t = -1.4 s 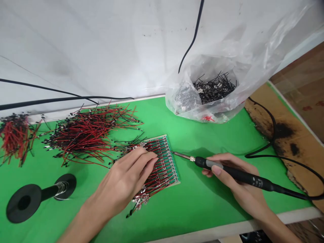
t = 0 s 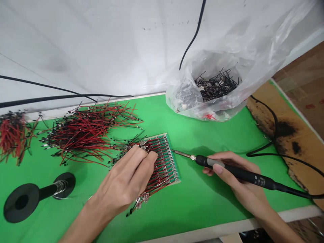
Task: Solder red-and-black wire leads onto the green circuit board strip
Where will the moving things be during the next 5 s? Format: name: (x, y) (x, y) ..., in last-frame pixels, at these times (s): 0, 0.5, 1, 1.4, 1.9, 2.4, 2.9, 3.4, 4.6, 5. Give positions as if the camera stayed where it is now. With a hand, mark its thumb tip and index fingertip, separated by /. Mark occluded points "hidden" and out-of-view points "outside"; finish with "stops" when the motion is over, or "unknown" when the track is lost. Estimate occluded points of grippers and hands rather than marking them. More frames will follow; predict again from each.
left hand: (149, 164)/(156, 156) (153, 159)/(159, 157) (154, 160)/(160, 158) (156, 162)/(161, 157) (156, 161)/(162, 158) (153, 163)/(161, 157) (156, 161)/(161, 158) (154, 162)/(160, 156) (158, 164)/(160, 157) (157, 165)/(159, 157)

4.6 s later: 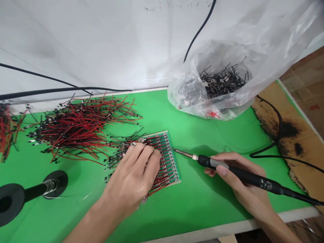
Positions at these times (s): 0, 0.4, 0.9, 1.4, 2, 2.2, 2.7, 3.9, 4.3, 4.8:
black soldering iron: (231, 171) (231, 171) (232, 175) (228, 191) (231, 190) stops
right hand: (214, 165)/(213, 161) (215, 166)/(213, 161) (213, 170)/(213, 163) (212, 181)/(211, 175) (215, 180)/(215, 175) stops

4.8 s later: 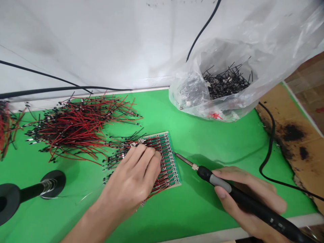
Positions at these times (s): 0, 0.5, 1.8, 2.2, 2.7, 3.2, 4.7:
black soldering iron: (233, 193) (237, 191) hidden (245, 153) (254, 165) (250, 167) (241, 169)
left hand: (157, 165)/(158, 159) (158, 164)/(159, 157) (154, 166)/(159, 158) (153, 167)/(160, 158) (214, 76)/(217, 76) (215, 92)/(214, 88) (174, 115)/(172, 113)

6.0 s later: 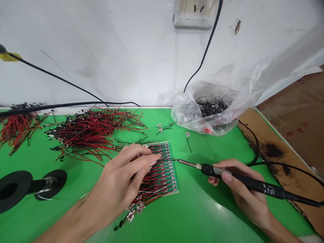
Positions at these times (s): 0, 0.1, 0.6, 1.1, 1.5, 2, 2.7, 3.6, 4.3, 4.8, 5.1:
black soldering iron: (234, 180) (234, 178) (231, 178) (230, 177) (228, 176) (229, 181) (227, 193) hidden (235, 181) (232, 179) (232, 180)
black wire lead with metal terminal: (165, 160) (165, 160) (158, 168) (154, 161) hidden hidden (164, 189) (150, 167) (154, 163) (159, 158) (166, 160)
left hand: (146, 165)/(161, 159) (146, 166)/(163, 159) (153, 169)/(160, 167) (151, 169)/(157, 162) (158, 195)/(160, 194) (153, 188)/(158, 193) (156, 190)/(161, 193) (152, 173)/(154, 168) (150, 165)/(153, 165) (155, 159)/(156, 161) (155, 168)/(166, 163)
right hand: (221, 174)/(215, 168) (220, 173)/(215, 168) (217, 175)/(212, 170) (218, 172)/(212, 168) (216, 172)/(210, 168) (214, 179)/(212, 172) (216, 187)/(213, 181) unknown

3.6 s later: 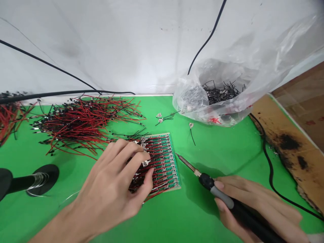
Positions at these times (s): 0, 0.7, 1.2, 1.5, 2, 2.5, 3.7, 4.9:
black soldering iron: hidden (246, 178) (242, 176) (242, 178) (240, 175) (238, 172) (237, 166) (236, 170)
black wire lead with metal terminal: (147, 163) (151, 158) (158, 153) (165, 155) (161, 157) (163, 156) (162, 160) (163, 160)
left hand: (149, 169)/(151, 164) (148, 160)/(150, 160) (153, 154)/(154, 156) (152, 165)/(165, 159) (155, 164)/(162, 157) (154, 163)/(161, 155) (155, 164)/(159, 161) (156, 165)/(160, 164)

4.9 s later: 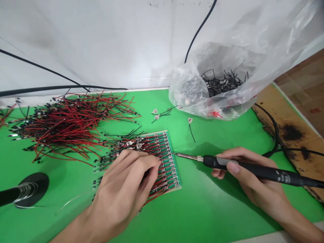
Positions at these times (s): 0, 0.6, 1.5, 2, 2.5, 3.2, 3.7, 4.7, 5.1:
black soldering iron: (240, 168) (241, 171) (239, 201) (240, 201) (241, 201) (246, 198) (250, 185) (251, 180) (249, 181)
black wire lead with metal terminal: (161, 161) (161, 161) (162, 159) (162, 159) (162, 160) (161, 159) (160, 158) (151, 166) (146, 166)
left hand: (154, 168)/(158, 167) (153, 168)/(160, 163) (155, 166)/(161, 161) (155, 166)/(161, 159) (155, 167)/(161, 160) (154, 168)/(160, 161) (154, 166)/(160, 160) (150, 169)/(160, 156) (148, 163)/(157, 155)
right hand: (225, 163)/(218, 160) (224, 167)/(219, 161) (224, 194)/(222, 179) (228, 189)/(221, 184) (230, 191)/(226, 186) (232, 187)/(227, 183) (233, 180)/(231, 172) (229, 176)/(227, 168) (228, 176)/(225, 169)

